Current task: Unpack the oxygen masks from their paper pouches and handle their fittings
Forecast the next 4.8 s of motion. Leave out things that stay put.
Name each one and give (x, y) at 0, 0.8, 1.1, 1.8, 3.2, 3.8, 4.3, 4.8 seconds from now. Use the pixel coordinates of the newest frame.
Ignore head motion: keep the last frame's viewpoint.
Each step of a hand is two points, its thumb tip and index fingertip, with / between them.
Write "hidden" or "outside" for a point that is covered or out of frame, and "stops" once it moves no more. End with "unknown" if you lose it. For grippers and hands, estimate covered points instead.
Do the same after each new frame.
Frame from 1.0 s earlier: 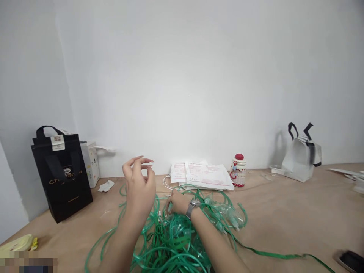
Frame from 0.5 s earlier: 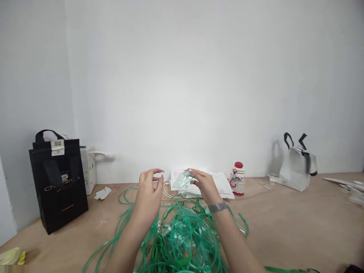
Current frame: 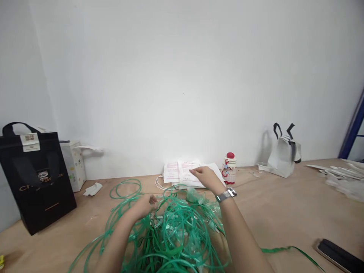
tangle of green oxygen tubing and masks: (173, 235) (164, 232) (153, 245) (161, 251) (169, 242) (165, 244) (166, 229) (168, 242)
left hand: (161, 202)/(160, 200) (148, 171)/(144, 170) (125, 176)/(119, 166) outside (160, 205)/(158, 203) (148, 222)/(150, 214) (170, 232)/(162, 201) (168, 216)/(167, 202)
right hand: (190, 170)/(191, 178) (170, 186)/(169, 188) (155, 226)/(158, 219) (189, 216)/(183, 216) (227, 170)/(222, 170) (179, 212)/(177, 215) (178, 205)/(176, 209) (218, 186)/(214, 192)

